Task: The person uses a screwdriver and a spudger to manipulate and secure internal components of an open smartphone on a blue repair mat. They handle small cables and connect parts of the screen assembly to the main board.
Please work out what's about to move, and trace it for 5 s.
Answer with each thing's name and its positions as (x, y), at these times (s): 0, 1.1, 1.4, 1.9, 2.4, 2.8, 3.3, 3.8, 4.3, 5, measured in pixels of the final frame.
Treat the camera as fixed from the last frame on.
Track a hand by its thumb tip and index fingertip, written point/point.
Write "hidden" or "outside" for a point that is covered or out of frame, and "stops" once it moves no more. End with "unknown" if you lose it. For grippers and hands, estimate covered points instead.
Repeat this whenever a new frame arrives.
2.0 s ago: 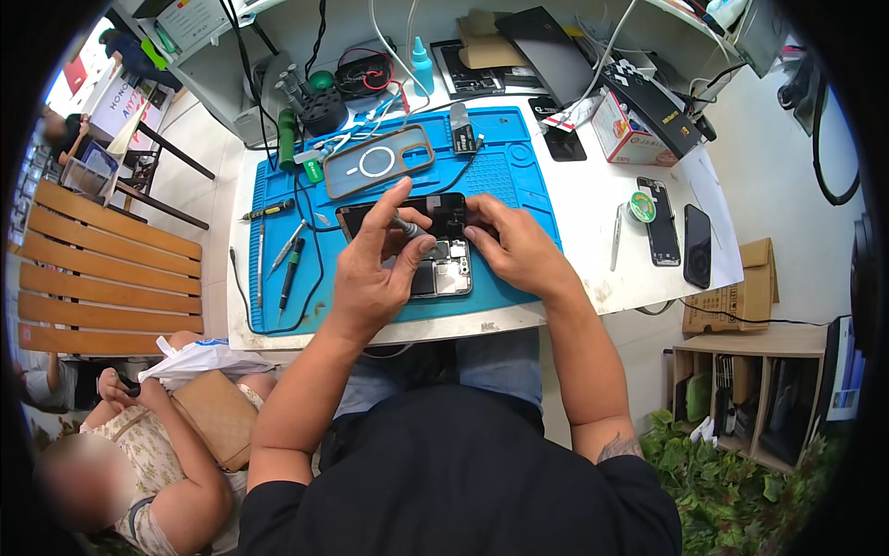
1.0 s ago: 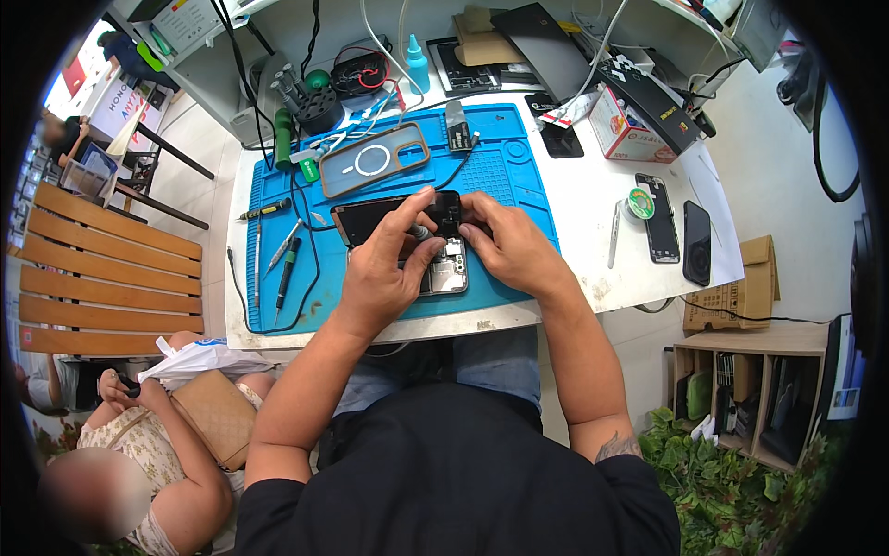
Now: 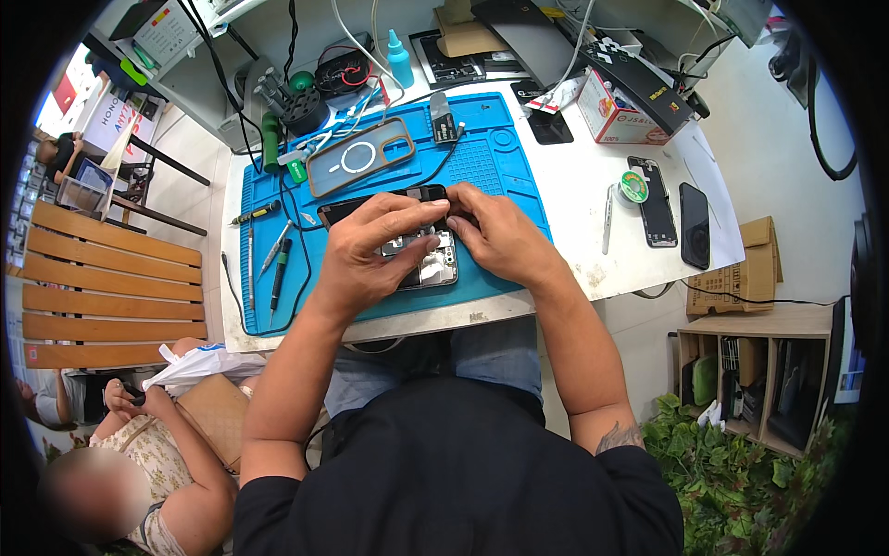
gray precision screwdriver: (421, 231) (419, 225) (324, 164) (308, 126) (306, 132) (309, 132) (290, 138) (271, 249) (275, 255) (255, 283)
left hand: (427, 247)/(441, 205) (423, 245)/(431, 197) (342, 179)/(323, 135) (323, 131)/(298, 99) (323, 137)/(299, 108) (325, 135)/(300, 108) (307, 146)/(280, 114) (287, 250)/(257, 215) (297, 264)/(259, 226) (274, 285)/(229, 257)

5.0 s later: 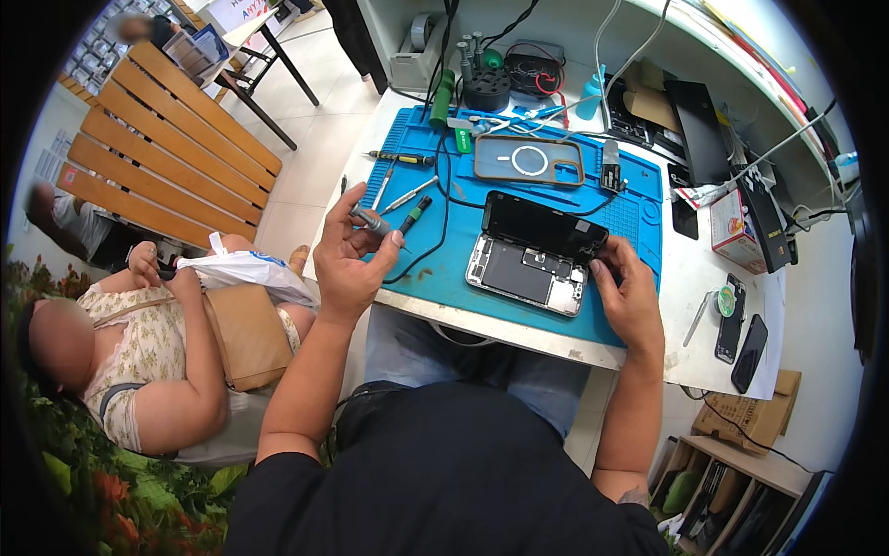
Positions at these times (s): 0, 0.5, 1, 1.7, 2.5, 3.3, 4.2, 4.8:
gray precision screwdriver: (376, 224) (405, 242) (410, 243) (421, 272) (396, 250) (406, 245) (416, 253) (412, 234)
left hand: (396, 236)/(361, 185) (429, 247)/(399, 204) (433, 245)/(401, 207) (447, 278)/(439, 253) (418, 252)/(420, 252) (426, 258)/(390, 197) (437, 268)/(423, 215) (430, 250)/(418, 213)

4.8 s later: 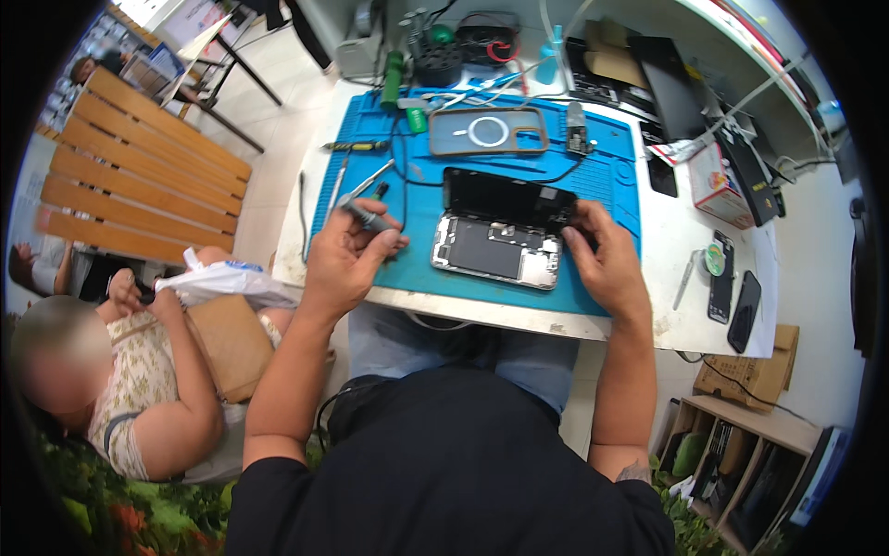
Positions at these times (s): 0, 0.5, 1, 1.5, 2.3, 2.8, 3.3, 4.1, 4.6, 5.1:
gray precision screwdriver: (375, 222) (379, 209) (371, 216) (378, 216) (377, 211) (443, 204) (506, 197) stops
open smartphone with hinged black screen: (503, 222) (503, 223) (504, 223) (504, 223) (501, 224) (503, 224) (521, 226) stops
left hand: (395, 236)/(379, 200) (405, 234)/(383, 193) (392, 225)/(360, 177) (395, 224)/(362, 179) (396, 217)/(353, 165) (474, 220)/(427, 153) (538, 211)/(501, 153) stops
right hand: (569, 233)/(572, 210) (567, 234)/(568, 212) (568, 233)/(569, 211) (568, 232)/(570, 212) (565, 228)/(565, 216) (568, 229)/(566, 210) (541, 258)/(549, 234) (545, 248)/(549, 232) stops

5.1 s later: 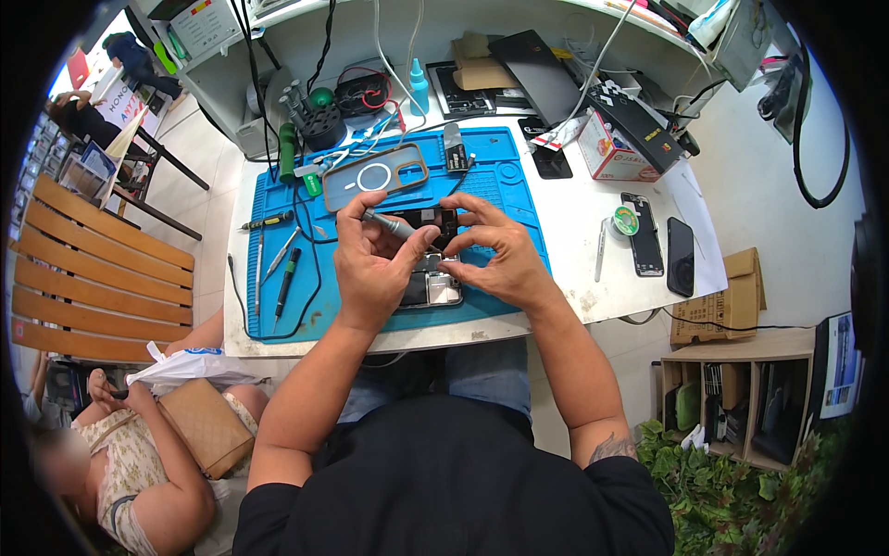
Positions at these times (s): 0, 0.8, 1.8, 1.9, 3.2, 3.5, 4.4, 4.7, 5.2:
gray precision screwdriver: (399, 229) (336, 261) (376, 256) (376, 256) (372, 237) (378, 240) (375, 241) (372, 241) (389, 242)
left hand: (429, 233)/(380, 193) (351, 263)/(354, 239) (374, 291)/(393, 273) (374, 291)/(392, 274) (395, 253)/(360, 201) (396, 254)/(367, 210) (394, 254)/(365, 213) (393, 253)/(363, 212) (413, 252)/(378, 213)
right hand: (446, 268)/(448, 252) (460, 244)/(449, 211) (464, 241)/(447, 201) stops

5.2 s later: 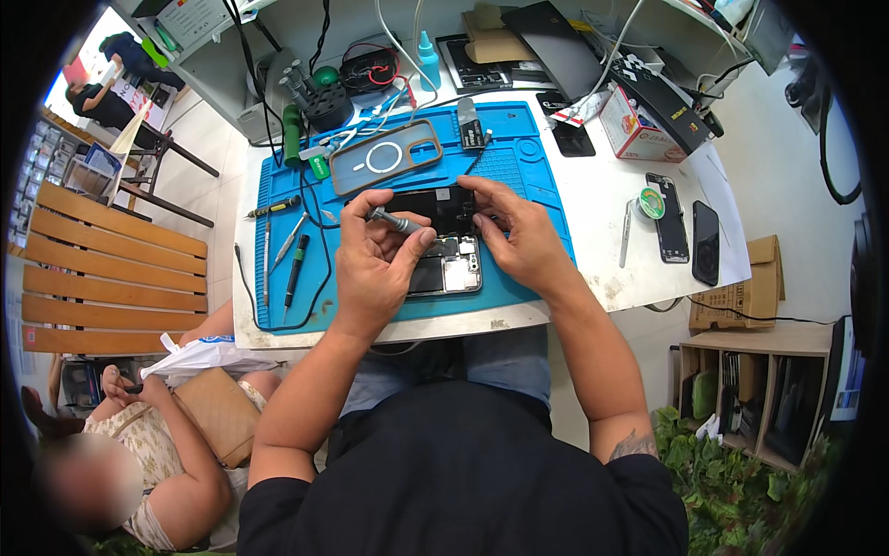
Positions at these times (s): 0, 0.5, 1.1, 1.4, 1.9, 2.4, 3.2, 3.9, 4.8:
gray precision screwdriver: (401, 225) (385, 232) (387, 239) (386, 239) (370, 237) (374, 240) (375, 239) stops
left hand: (428, 236)/(389, 196) (409, 235)/(376, 208) (409, 237)/(378, 216) (407, 237)/(376, 216) (392, 234)/(357, 223) (393, 236)/(358, 231) (395, 239)/(361, 231) (396, 239)/(361, 232) (400, 241)/(368, 228)

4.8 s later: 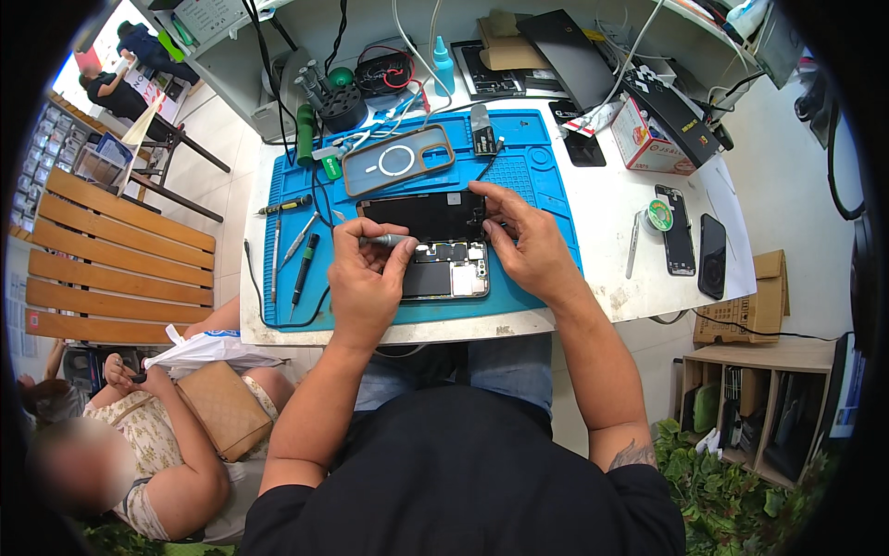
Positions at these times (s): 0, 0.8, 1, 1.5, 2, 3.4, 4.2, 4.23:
gray precision screwdriver: (390, 240) (412, 225) (411, 224) (393, 226) (308, 268) (319, 240) (322, 184) (325, 183)
left hand: (410, 244)/(378, 230) (428, 235)/(415, 207) (428, 235)/(412, 206) (416, 237)/(390, 206) (333, 264)/(300, 246) (350, 263)/(329, 237) (348, 206)/(329, 183) (350, 206)/(332, 182)

